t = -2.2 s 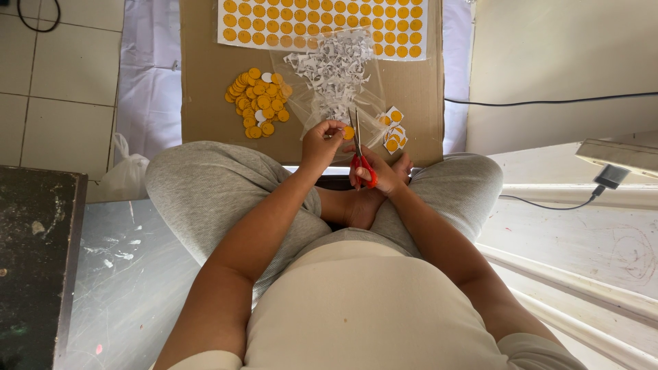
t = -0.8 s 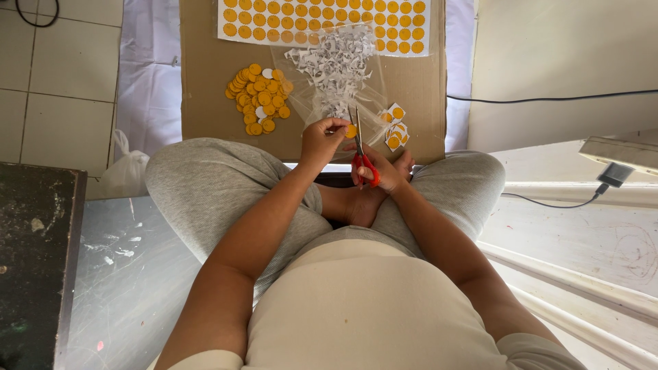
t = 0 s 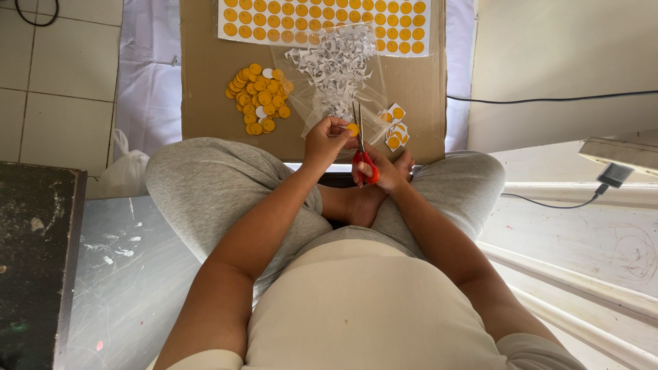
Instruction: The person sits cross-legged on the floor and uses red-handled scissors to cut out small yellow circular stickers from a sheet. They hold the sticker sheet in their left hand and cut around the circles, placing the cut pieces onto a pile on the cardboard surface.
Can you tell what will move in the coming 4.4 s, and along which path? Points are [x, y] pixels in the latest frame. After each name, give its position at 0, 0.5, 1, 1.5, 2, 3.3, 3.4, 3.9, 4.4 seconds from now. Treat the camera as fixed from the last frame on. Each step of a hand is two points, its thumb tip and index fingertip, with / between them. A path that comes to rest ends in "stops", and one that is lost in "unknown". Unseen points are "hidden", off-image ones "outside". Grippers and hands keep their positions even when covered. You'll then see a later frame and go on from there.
red-handled scissors: [362, 152] [360, 153] [360, 152] [359, 152] [373, 143] [384, 128] [384, 126] [381, 131] [392, 123]
round yellow sticker: [352, 129] [350, 128] [350, 130] [340, 120] [275, 95] hidden hidden hidden hidden
left hand: [350, 133]/[347, 124] [346, 131]/[346, 123] [345, 132]/[346, 125] [339, 126]/[336, 116] [273, 106]/[269, 97] [338, 157]/[339, 148] [336, 158]/[338, 149] [335, 158]/[338, 147] [328, 156]/[338, 144]
right hand: [358, 163]/[347, 145] [359, 168]/[346, 146] [357, 166]/[345, 147] [355, 165]/[345, 149] [364, 157]/[357, 137] [385, 145]/[390, 124] [386, 145]/[392, 121] [381, 144]/[387, 128] [373, 136]/[397, 116]

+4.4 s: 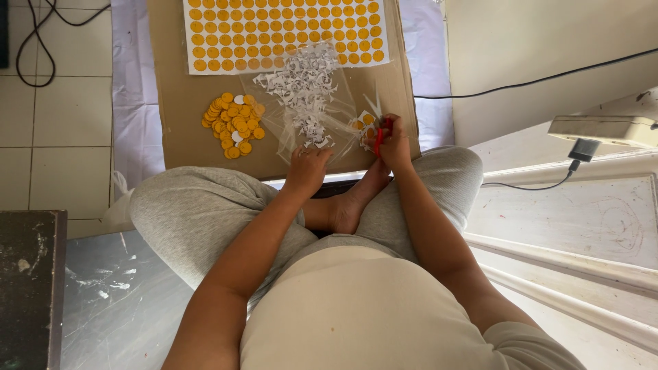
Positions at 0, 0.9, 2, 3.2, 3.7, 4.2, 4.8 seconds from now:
red-handled scissors: [380, 125] [359, 142] [343, 175] [345, 172] stops
yellow sticker with white border: hidden hidden [316, 149] [324, 146] [329, 149] stops
left hand: [323, 165]/[331, 152] [325, 154]/[321, 167] [314, 153]/[310, 136] [320, 145]/[315, 137] [325, 146]/[322, 139] stops
right hand: [363, 141]/[384, 118] [343, 158]/[355, 133] [335, 192]/[336, 176] [338, 188]/[334, 172] [340, 186]/[334, 172] stops

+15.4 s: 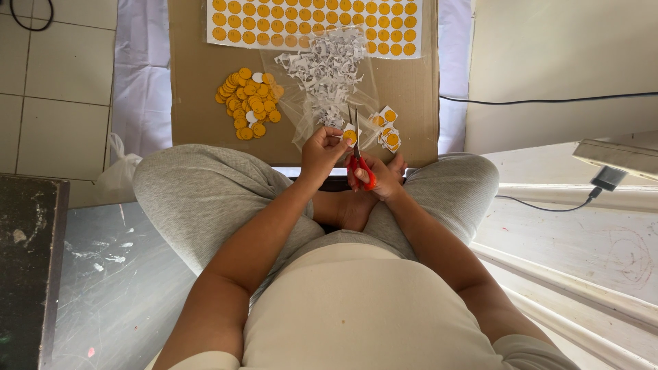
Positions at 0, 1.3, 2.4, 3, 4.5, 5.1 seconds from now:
left hand: [350, 141]/[342, 134] [339, 135]/[343, 127] [340, 135]/[343, 127] [340, 135]/[344, 128] [346, 139]/[339, 127] [338, 134]/[338, 125]

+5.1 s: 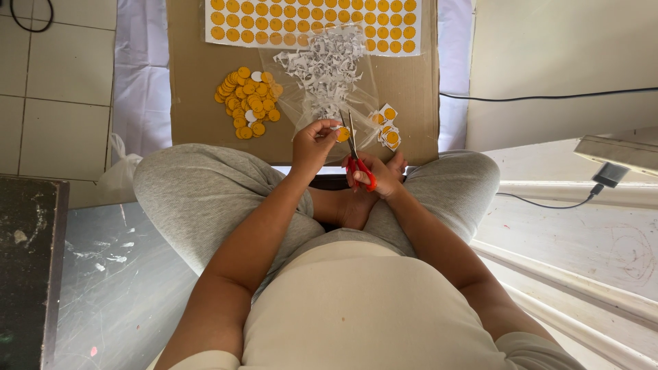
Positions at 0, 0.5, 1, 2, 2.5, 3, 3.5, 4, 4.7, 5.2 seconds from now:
left hand: [337, 134]/[337, 125] [340, 133]/[339, 125] [340, 134]/[340, 125] [340, 133]/[339, 124] [343, 137]/[340, 130] [351, 142]/[343, 130] [336, 132]/[336, 120] stops

